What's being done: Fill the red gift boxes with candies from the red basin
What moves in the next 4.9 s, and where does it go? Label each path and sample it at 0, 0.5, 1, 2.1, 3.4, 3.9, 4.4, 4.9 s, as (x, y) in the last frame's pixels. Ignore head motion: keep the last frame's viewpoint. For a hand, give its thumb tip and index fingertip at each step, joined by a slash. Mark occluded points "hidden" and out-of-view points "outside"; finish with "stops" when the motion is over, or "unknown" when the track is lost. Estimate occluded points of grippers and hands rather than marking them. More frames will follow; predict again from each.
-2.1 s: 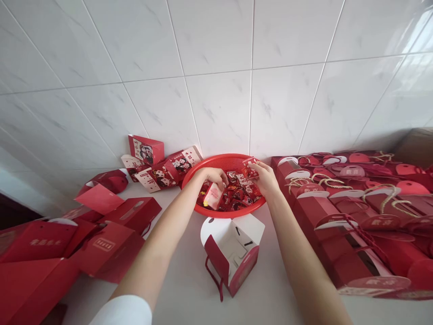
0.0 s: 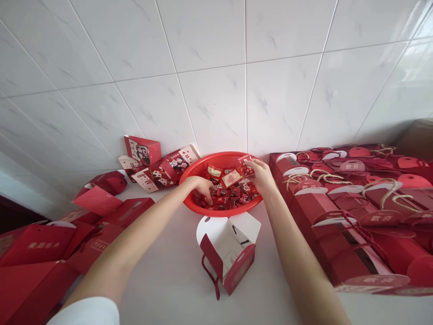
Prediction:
red gift box with cord handles: (229, 255) (229, 255) (229, 255) hidden (236, 278) (243, 277) (245, 276) (241, 267)
handful of red wrapped candies: (247, 166) (246, 166) (237, 168) (230, 272) (230, 272) hidden hidden hidden
small red wrapped candy: (210, 195) (219, 173) (216, 182) hidden hidden hidden hidden hidden
left hand: (212, 207)/(211, 201) (231, 178)/(225, 183) (224, 176)/(222, 180) unknown
right hand: (244, 161)/(245, 164) (243, 161)/(245, 164) (230, 165)/(229, 168) (209, 239)/(205, 242) (240, 293)/(229, 271) (247, 314)/(249, 270) (249, 291)/(255, 253) (244, 281)/(259, 264)

